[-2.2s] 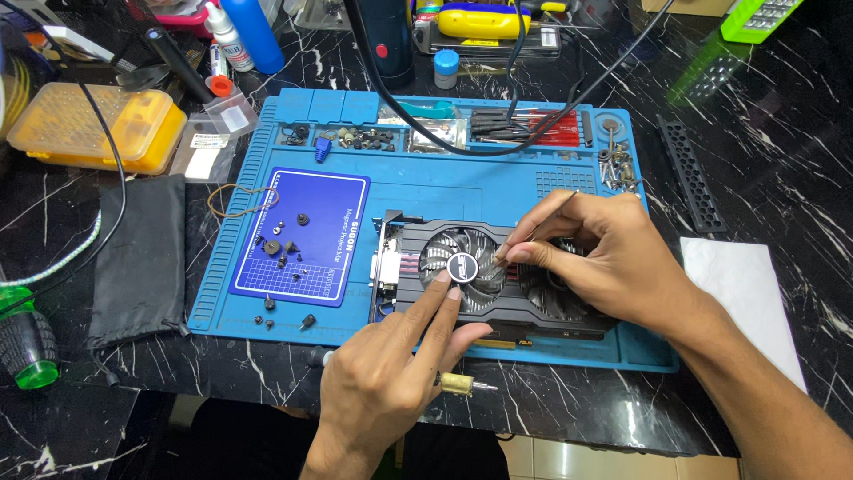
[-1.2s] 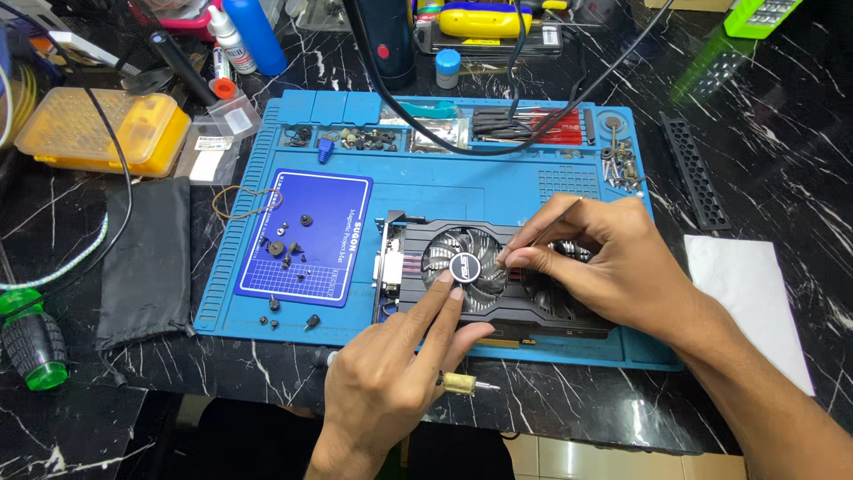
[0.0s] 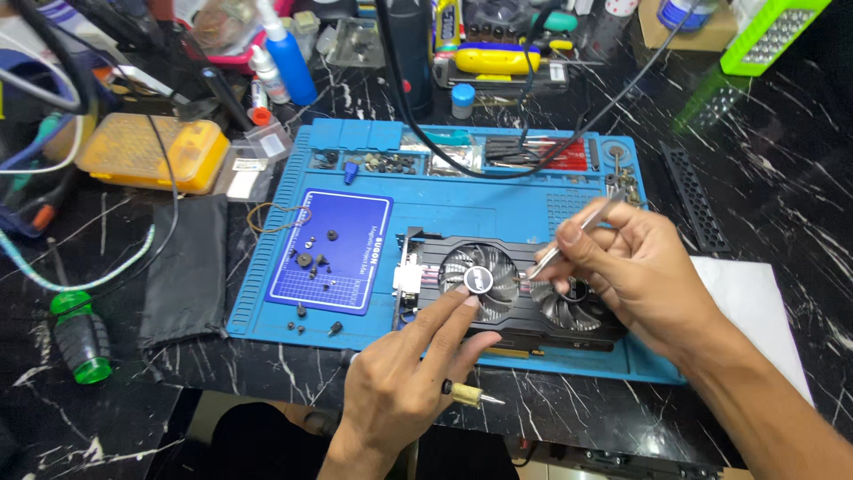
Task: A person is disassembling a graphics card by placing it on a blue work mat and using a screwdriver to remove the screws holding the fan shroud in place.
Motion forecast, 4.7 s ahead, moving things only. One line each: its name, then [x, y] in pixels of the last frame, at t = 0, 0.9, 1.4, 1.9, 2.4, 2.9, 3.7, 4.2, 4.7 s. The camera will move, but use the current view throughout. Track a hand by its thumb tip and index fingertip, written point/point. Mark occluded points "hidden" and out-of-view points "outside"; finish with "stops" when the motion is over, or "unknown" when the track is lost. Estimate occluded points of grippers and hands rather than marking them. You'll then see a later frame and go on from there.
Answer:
precision screwdriver with brass-coloured tip collar: [448, 388] [404, 438] [392, 424] [388, 422] [408, 419] [404, 422] [407, 422] [426, 400] [435, 356]
metal tweezers: [576, 233] [581, 305] [563, 339] [531, 342] [532, 361] [555, 378] [612, 327] [542, 340] [519, 351]
left hand: [498, 337]/[473, 307] [410, 361]/[479, 320] [468, 432]/[482, 379] [453, 410]/[480, 377] [342, 340]/[476, 321] [371, 341]/[476, 333] [401, 340]/[476, 319] [411, 328]/[462, 293] [389, 320]/[410, 301]
right hand: [561, 234]/[565, 242] [568, 300]/[566, 316] [558, 332]/[552, 342] [534, 328]/[531, 333] [489, 351]/[505, 347] [499, 359]/[517, 355] [564, 315]/[583, 307] [523, 355]/[540, 306] [490, 381]/[472, 353]

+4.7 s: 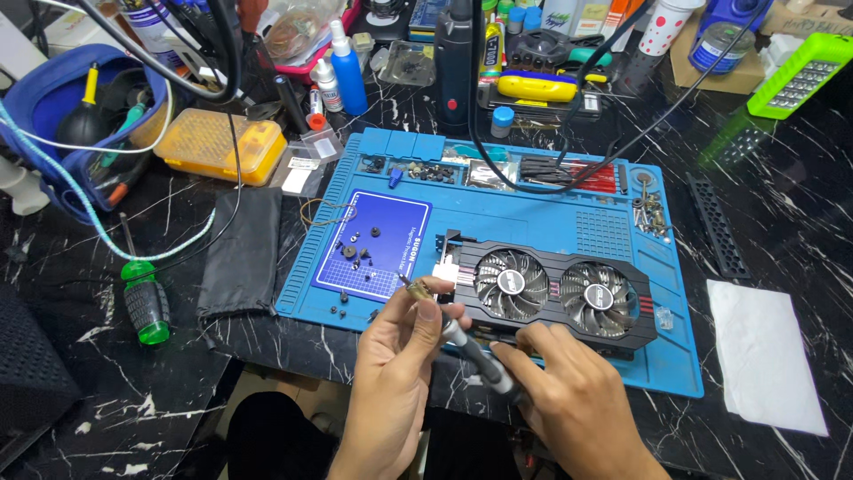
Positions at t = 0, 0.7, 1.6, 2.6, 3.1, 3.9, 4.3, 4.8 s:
precision screwdriver with brass-coloured tip collar: [467, 344] [607, 241] [575, 224] [552, 229] [558, 217] [551, 215] [542, 210] [540, 213]
metal tweezers: [544, 347] [508, 358] stops
left hand: [432, 303]/[449, 290] [517, 294]/[491, 229] [525, 327]/[511, 275] [523, 329]/[510, 277] [522, 327]/[511, 279] stops
right hand: [514, 376]/[499, 347] [642, 231]/[671, 223] [566, 230]/[587, 192] [536, 234]/[549, 209] [544, 217]/[564, 187] [531, 228]/[544, 203] [514, 223]/[549, 201] [529, 180]/[530, 181]

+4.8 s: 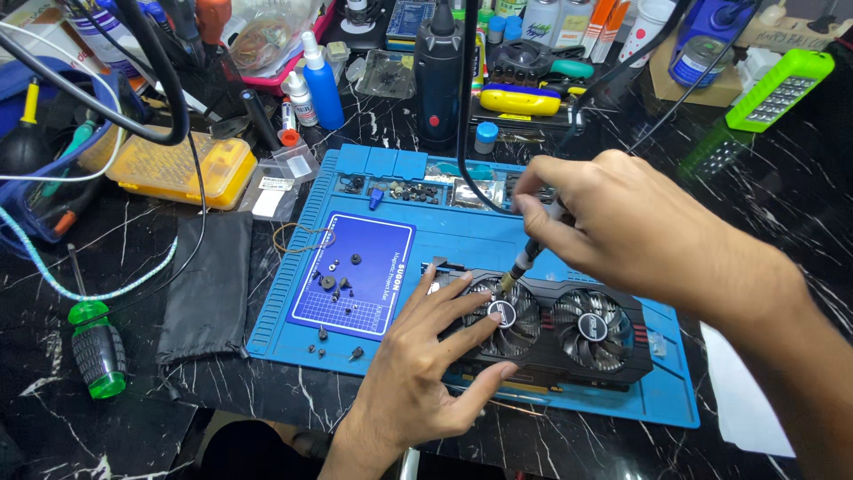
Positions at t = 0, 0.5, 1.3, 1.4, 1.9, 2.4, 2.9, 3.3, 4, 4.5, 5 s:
precision screwdriver with brass-coloured tip collar: [532, 248] [526, 256] [521, 261] [522, 259] [525, 252] hidden hidden hidden [522, 227] [515, 230] [528, 231]
left hand: [512, 367]/[502, 321] [511, 363]/[505, 321] [533, 248]/[549, 251] [535, 247]/[548, 256] [542, 249]/[536, 241] [534, 256]/[540, 256] [536, 243]/[520, 261] [524, 246]/[504, 280] [526, 254]/[530, 240] [520, 240]/[496, 285] [518, 255]/[547, 249]
right hand: [520, 214]/[520, 214] [498, 217]/[530, 212] [518, 195]/[550, 205] [515, 196]/[548, 209] [511, 198]/[535, 193] [518, 239]/[508, 192] [506, 228]/[525, 188] [497, 238]/[503, 207] [504, 232]/[505, 189] [496, 228]/[521, 208] [508, 243]/[492, 214]

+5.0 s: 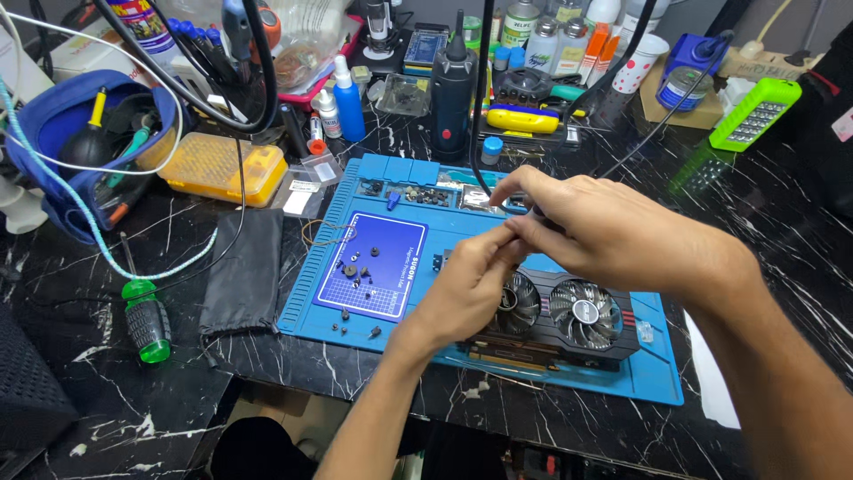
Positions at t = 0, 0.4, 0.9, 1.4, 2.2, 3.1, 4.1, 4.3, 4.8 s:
left hand: [522, 242]/[547, 239] [534, 244]/[534, 236] [527, 233]/[511, 218] [534, 238]/[537, 228] [521, 240]/[543, 242] [530, 237]/[531, 241] [549, 236]/[528, 206] [539, 239]/[553, 236] [543, 231]/[544, 237]
right hand: [513, 229]/[500, 207] [520, 233]/[513, 204] [502, 220]/[515, 206] [521, 233]/[503, 198] [517, 228]/[497, 195] [510, 228]/[502, 193] [512, 210]/[515, 195] [528, 225]/[510, 198] [530, 219]/[516, 193]

